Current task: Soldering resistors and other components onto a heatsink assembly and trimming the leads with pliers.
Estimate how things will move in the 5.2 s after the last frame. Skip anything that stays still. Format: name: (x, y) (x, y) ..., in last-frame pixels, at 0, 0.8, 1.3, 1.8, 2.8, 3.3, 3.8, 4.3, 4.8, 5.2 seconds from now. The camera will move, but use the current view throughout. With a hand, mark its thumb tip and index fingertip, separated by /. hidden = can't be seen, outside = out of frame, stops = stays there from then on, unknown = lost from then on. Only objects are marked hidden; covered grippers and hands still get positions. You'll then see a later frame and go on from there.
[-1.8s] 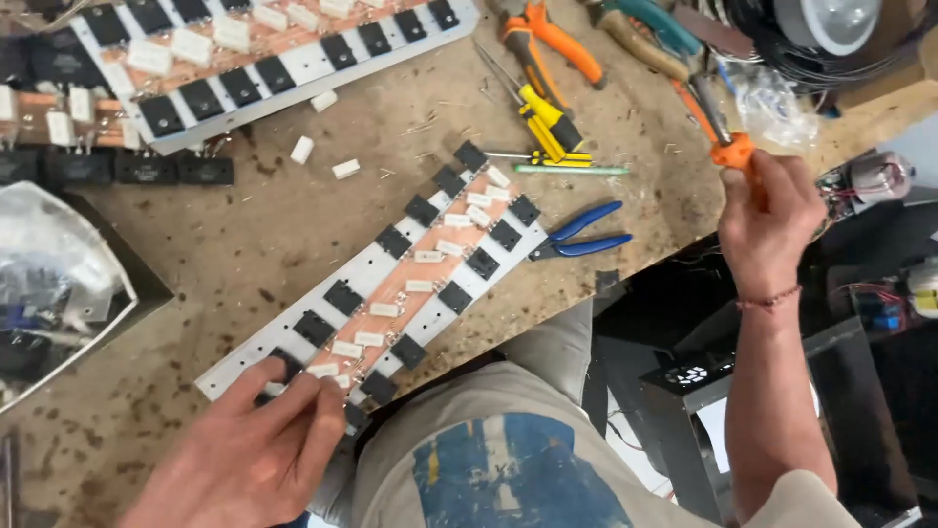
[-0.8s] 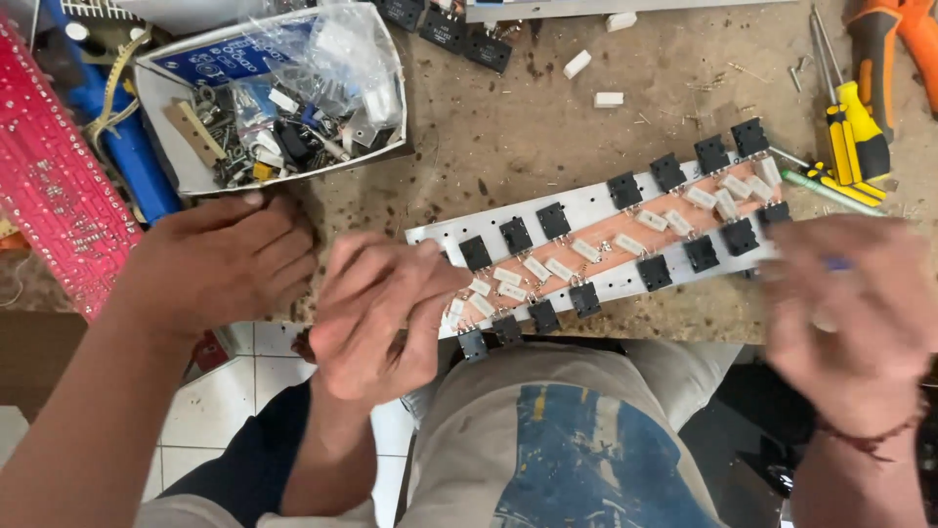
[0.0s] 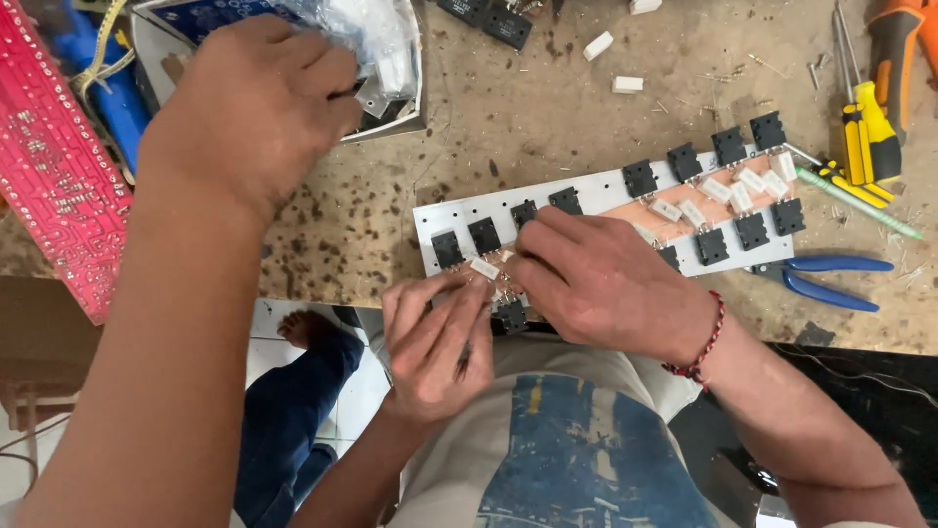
left hand: (485, 291)/(484, 279) (496, 287)/(496, 264) (502, 294)/(503, 265) (502, 293)/(502, 260) (505, 284)/(509, 261) (500, 285)/(502, 258) (489, 281)/(498, 259) (492, 274)/(496, 259) (511, 284)/(507, 252) (524, 288)/(508, 256)
right hand: (515, 260)/(525, 265) (549, 276)/(521, 280) (554, 291)/(523, 290) (545, 286)/(526, 294) (582, 355)/(578, 345) (556, 298)/(555, 285) (531, 281)/(539, 284) (530, 287)/(534, 289) (539, 294)/(545, 294) (551, 296)/(552, 298)

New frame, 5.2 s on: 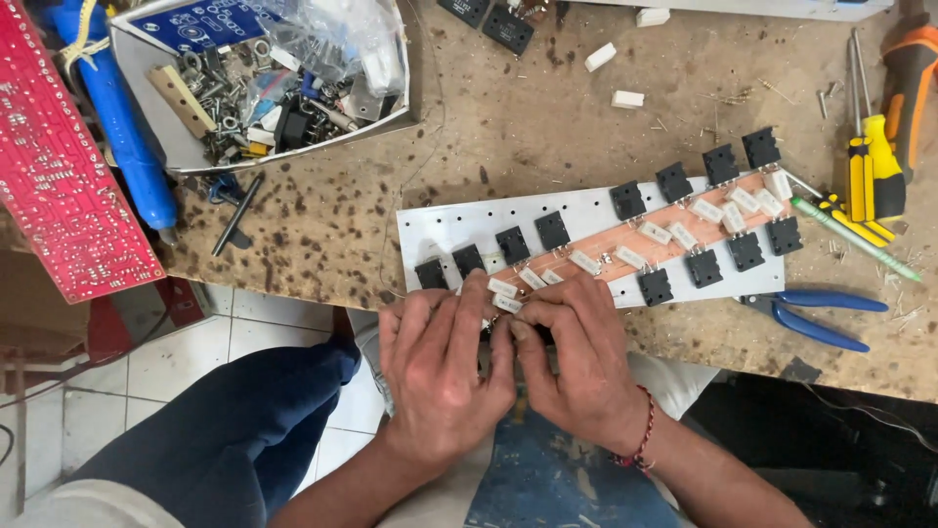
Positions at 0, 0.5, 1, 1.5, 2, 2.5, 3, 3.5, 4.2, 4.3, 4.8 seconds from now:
copper circuit board with black transistors and white resistors: (610, 246) (601, 248) (590, 247) (601, 241) (624, 242) (614, 251) (607, 248) (601, 246) (606, 251) (604, 253) (603, 244)
blue-handled cutting pliers: (811, 309) (811, 309) (811, 309) (811, 309) (811, 309) (799, 319) (575, 420) (514, 422) (529, 400) (537, 397) (520, 387)
right hand: (523, 318)/(525, 320) (514, 312)/(525, 304) (503, 304)/(516, 317) (510, 301)/(519, 316) (629, 329)/(629, 315) (801, 339)/(826, 294) (571, 430)/(559, 479) (529, 430)/(538, 479) (523, 413)/(511, 437) (527, 405)/(527, 434) (512, 402)/(514, 426)

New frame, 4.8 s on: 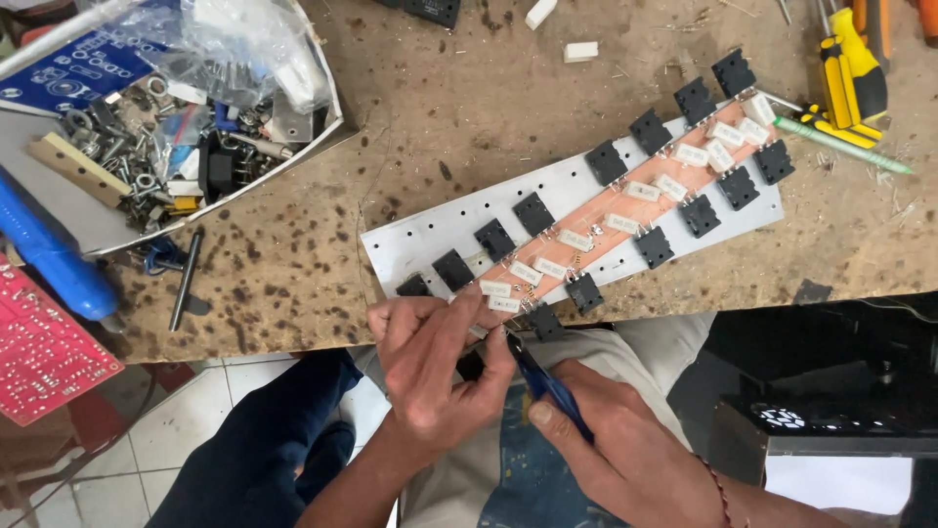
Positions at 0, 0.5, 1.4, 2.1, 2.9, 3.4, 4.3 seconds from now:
copper circuit board with black transistors and white resistors: (599, 216) (594, 216) (595, 215) (619, 213) (626, 213) (628, 217) (618, 216)
blue-handled cutting pliers: (542, 381) (543, 378) (541, 374) (699, 366) (824, 342) (618, 348) (582, 343)
left hand: (500, 324)/(478, 291) (499, 331)/(483, 301) (499, 327)/(487, 299) (505, 319)/(493, 286) (516, 312)/(493, 277) (500, 313)/(452, 242) (499, 309)/(455, 239)
right hand: (538, 401)/(546, 423) (539, 396)/(546, 429) (533, 383)/(542, 436) (677, 373)/(699, 393) (783, 327)/(812, 360) (620, 371)/(668, 379) (570, 365)/(630, 389)

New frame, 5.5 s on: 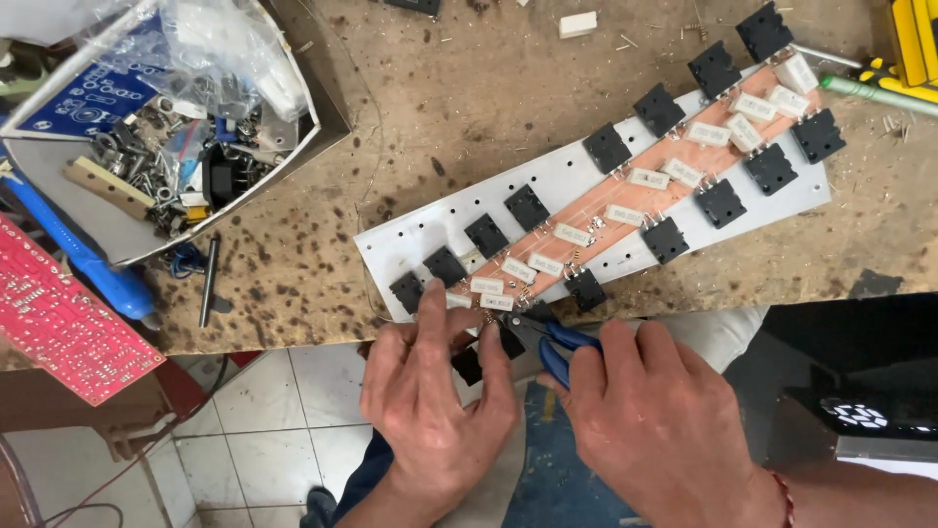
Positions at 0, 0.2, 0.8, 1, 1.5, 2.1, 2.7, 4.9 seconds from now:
copper circuit board with black transistors and white resistors: (602, 205) (606, 206) (599, 207) (601, 205) (573, 212) (563, 216) (581, 211) (579, 222)
blue-handled cutting pliers: (558, 348) (555, 345) (628, 368) (622, 380) (514, 397) (489, 388) (519, 387) (908, 169)
left hand: (483, 315)/(435, 284) (486, 312)/(447, 278) (478, 307)/(422, 274) (465, 309)/(417, 266) (453, 318)/(460, 305) (446, 318)/(454, 300) (454, 322)/(462, 302) (382, 331)/(374, 309)
right hand: (555, 368)/(605, 389) (556, 365)/(603, 395) (615, 416)/(671, 403) (604, 408)/(634, 416) (561, 377)/(569, 442) (544, 370)/(567, 437) (559, 350)/(585, 416) (886, 184)/(915, 189)

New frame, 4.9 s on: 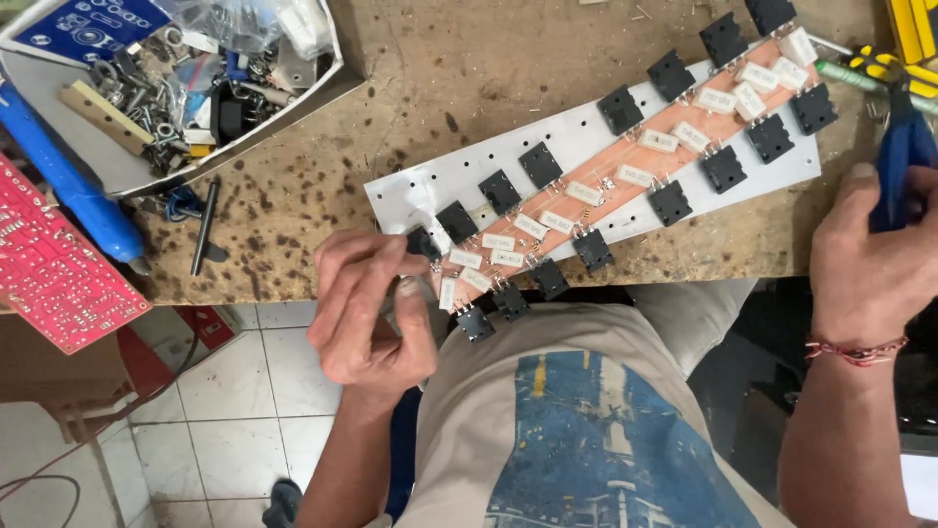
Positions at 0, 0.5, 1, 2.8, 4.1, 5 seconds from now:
copper circuit board with black transistors and white resistors: (611, 170) (627, 171) (631, 172) (553, 176) (583, 161) (593, 165)
blue-handled cutting pliers: (903, 147) (896, 141) (907, 139) (757, 244) (562, 319) (559, 310)
left hand: (406, 275)/(403, 248) (436, 280)/(435, 252) (444, 284)/(429, 250) (436, 294)/(435, 290) (460, 293)/(475, 273) (452, 295)/(480, 267)
right hand: (873, 172)/(897, 179) (839, 167)/(879, 169) unknown

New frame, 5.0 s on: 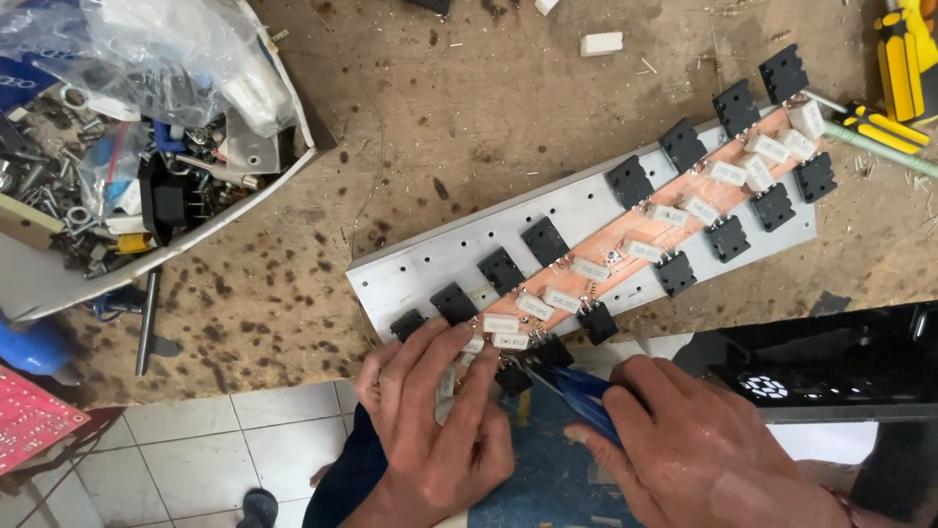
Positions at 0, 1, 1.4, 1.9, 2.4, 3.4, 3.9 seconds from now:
copper circuit board with black transistors and white resistors: (621, 243) (623, 250) (622, 252) (629, 255) (639, 255) (645, 272) (614, 269)
blue-handled cutting pliers: (585, 395) (591, 396) (598, 399) (628, 390) (688, 363) (636, 450) (598, 419)
left hand: (471, 392)/(499, 358) (458, 389)/(494, 362) (466, 380)/(497, 362) (477, 401)/(507, 366) (466, 403)/(519, 370) (457, 423)/(498, 396) (429, 413)/(455, 386)
right hand: (577, 444)/(611, 408) (573, 432)/(630, 417) (578, 434)/(639, 417) (621, 430)/(644, 382) (675, 377)/(691, 375) (596, 450)/(628, 480) (589, 433)/(634, 462)

